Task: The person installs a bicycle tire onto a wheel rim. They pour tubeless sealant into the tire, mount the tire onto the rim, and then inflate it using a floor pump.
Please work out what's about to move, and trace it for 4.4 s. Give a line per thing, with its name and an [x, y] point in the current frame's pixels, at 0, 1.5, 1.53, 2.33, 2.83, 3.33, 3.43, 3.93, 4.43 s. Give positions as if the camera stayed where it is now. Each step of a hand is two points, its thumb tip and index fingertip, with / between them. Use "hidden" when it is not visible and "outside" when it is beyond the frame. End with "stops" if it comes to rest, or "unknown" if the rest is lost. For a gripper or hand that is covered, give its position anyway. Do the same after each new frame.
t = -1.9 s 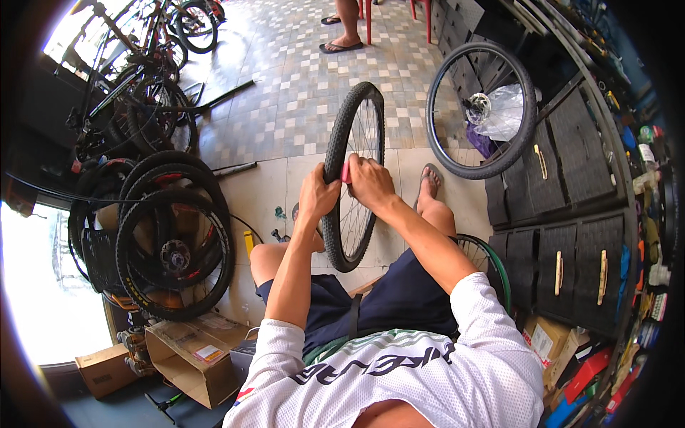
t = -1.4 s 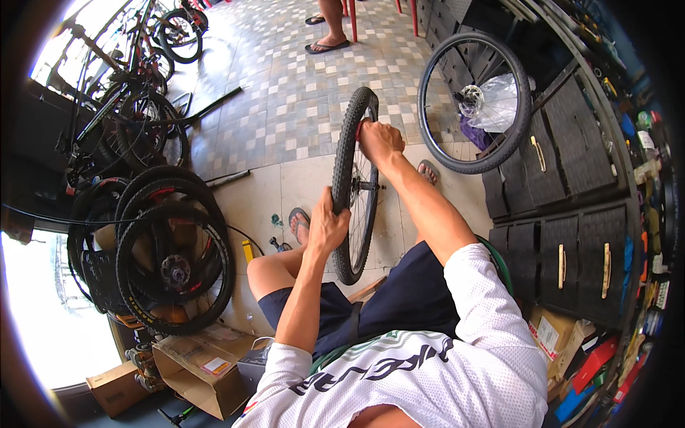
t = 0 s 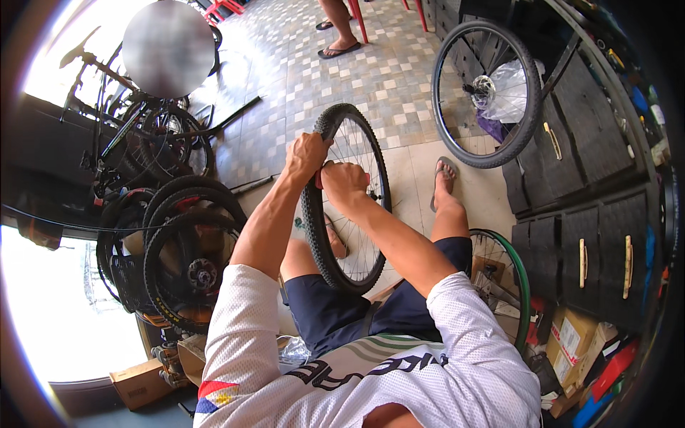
bicycle wheel with knobby black tire: [347, 199] [369, 184] [368, 185] [352, 191] [363, 189] [371, 173] [373, 172] [368, 174] [357, 182]
pink tire lever: [320, 178] [359, 115] [357, 115] [354, 143] [351, 162] [365, 114] [367, 110] [380, 101] [436, 124]
left hand: [334, 142]/[316, 149] [347, 107]/[348, 120] [346, 108]/[346, 121] [335, 128]/[316, 143] [352, 119]/[343, 137] [356, 95]/[351, 109] [354, 94]/[351, 109] [350, 105]/[350, 122] [325, 127]/[326, 138]
right hand: [331, 177]/[332, 176] [371, 121]/[372, 120] [369, 121]/[369, 119] [332, 176]/[335, 174] [361, 159]/[365, 155] [370, 112]/[375, 119] [370, 108]/[374, 116] [388, 107]/[389, 109] [437, 135]/[442, 121]

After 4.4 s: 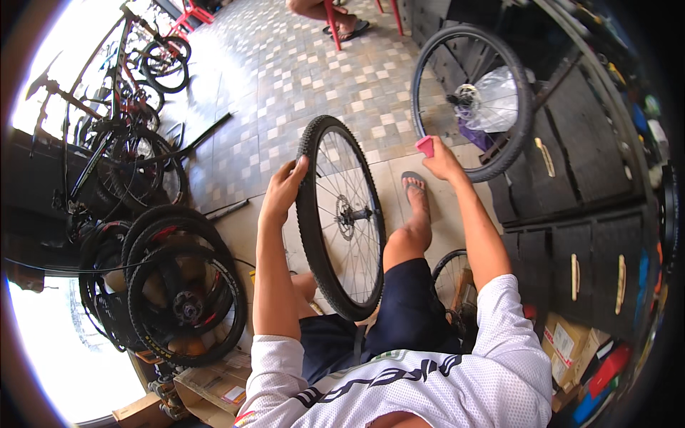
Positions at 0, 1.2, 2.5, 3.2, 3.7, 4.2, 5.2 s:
bicycle wheel with knobby black tire: [341, 217] [341, 242] [299, 224] [299, 287] [321, 252] [343, 237] [347, 227]
blue air inflator with gauge and hose: [286, 277] [286, 277] [300, 281] [299, 198] [543, 180] [408, 198] [358, 230]
left hand: [303, 159]/[304, 168] [309, 181]/[324, 187] [307, 290]/[303, 296] [313, 290]/[292, 271] [261, 238]/[265, 240] [308, 222]/[299, 223] [314, 197]/[319, 217]
right hand: [423, 156]/[428, 138] [624, 191]/[647, 161] [310, 228]/[318, 224] [290, 293]/[284, 235] [493, 217]/[505, 170] [414, 239]/[413, 224] [379, 252]/[385, 232]

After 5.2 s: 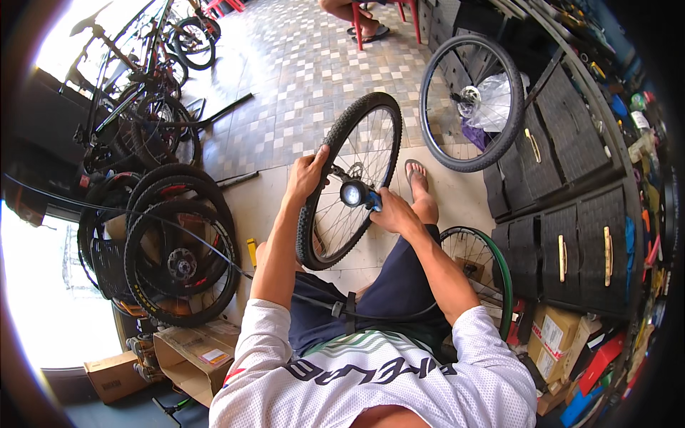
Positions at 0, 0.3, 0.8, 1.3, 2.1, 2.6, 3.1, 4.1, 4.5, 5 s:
left hand: [326, 147]/[326, 170] [327, 150]/[327, 173] [324, 150]/[325, 173] [325, 150]/[326, 173] [325, 151]/[326, 173] [317, 137]/[316, 158] [321, 140]/[314, 161] [340, 162]/[317, 161] stops

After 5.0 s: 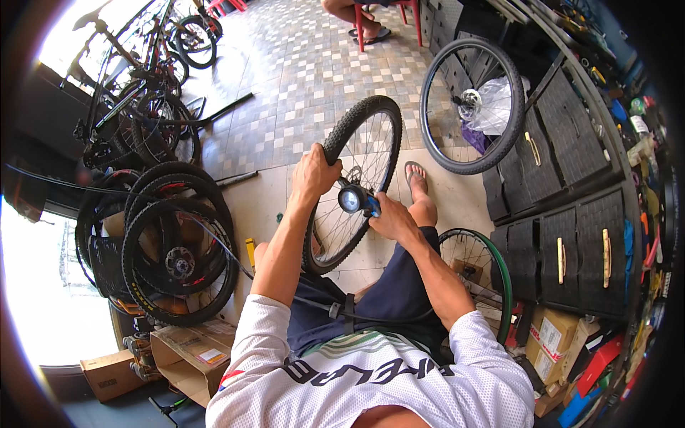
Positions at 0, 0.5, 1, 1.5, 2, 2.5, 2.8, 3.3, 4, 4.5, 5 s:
left hand: [338, 162]/[320, 158] [344, 157]/[320, 157] stops

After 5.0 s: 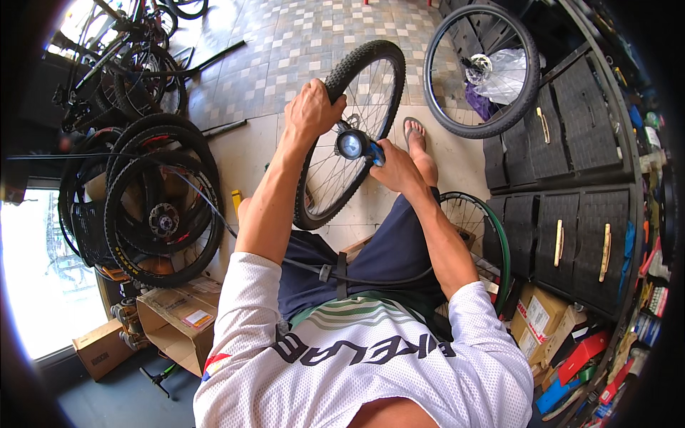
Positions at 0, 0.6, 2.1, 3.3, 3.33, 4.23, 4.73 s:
bicycle wheel with knobby black tire: [349, 135] [349, 134] [343, 135] [344, 140] [344, 138] [362, 132] [364, 125]
blue air inflator with gauge and hose: [356, 147] [360, 146] [355, 150] [436, 142] [459, 142] [599, 363] [598, 346]
left hand: [344, 99]/[318, 95] [348, 98]/[323, 92] [329, 93]/[332, 114] [311, 78]/[316, 111] [305, 77]/[310, 113] [337, 53]/[336, 78] [346, 45]/[344, 65]
right hand: [375, 166]/[381, 143] [376, 167]/[380, 147] [374, 171]/[377, 148] [428, 164]/[441, 150] [445, 161]/[461, 149] [600, 349]/[597, 357] [597, 331]/[596, 338]

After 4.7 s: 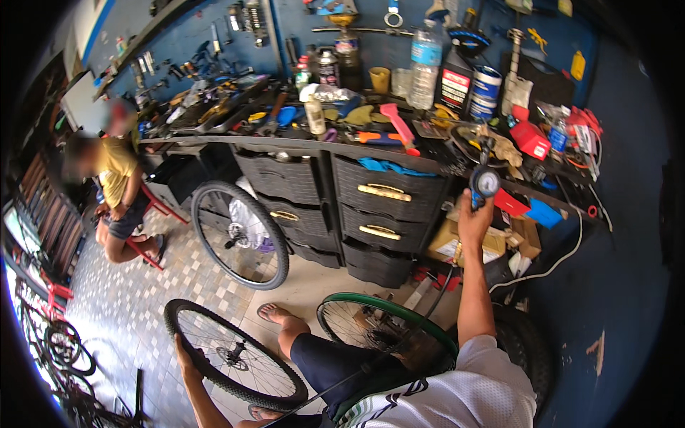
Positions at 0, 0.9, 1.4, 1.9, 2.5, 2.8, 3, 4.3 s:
bicycle wheel with knobby black tire: [236, 355] [229, 349] [230, 344] [228, 347] [228, 346] [225, 355] [224, 358] [228, 369]
blue air inflator with gauge and hose: [484, 185] [511, 206] [519, 204] stops
small valve cap: hidden hidden hidden hidden hidden hidden [201, 232] [227, 380]
left hand: [174, 332]/[188, 340] [169, 338]/[187, 347] [174, 334]/[191, 342] [169, 345]/[189, 355] [177, 342]/[201, 354] [179, 358]/[203, 368] [186, 357]/[210, 367] [207, 382]/[229, 384]
right hand: [467, 191]/[477, 188] [484, 241]/[496, 243] [359, 136]/[352, 132] [352, 140]/[343, 136] [300, 131]/[298, 131] [260, 132]/[263, 129] [206, 231]/[203, 228] [225, 379]/[229, 377]

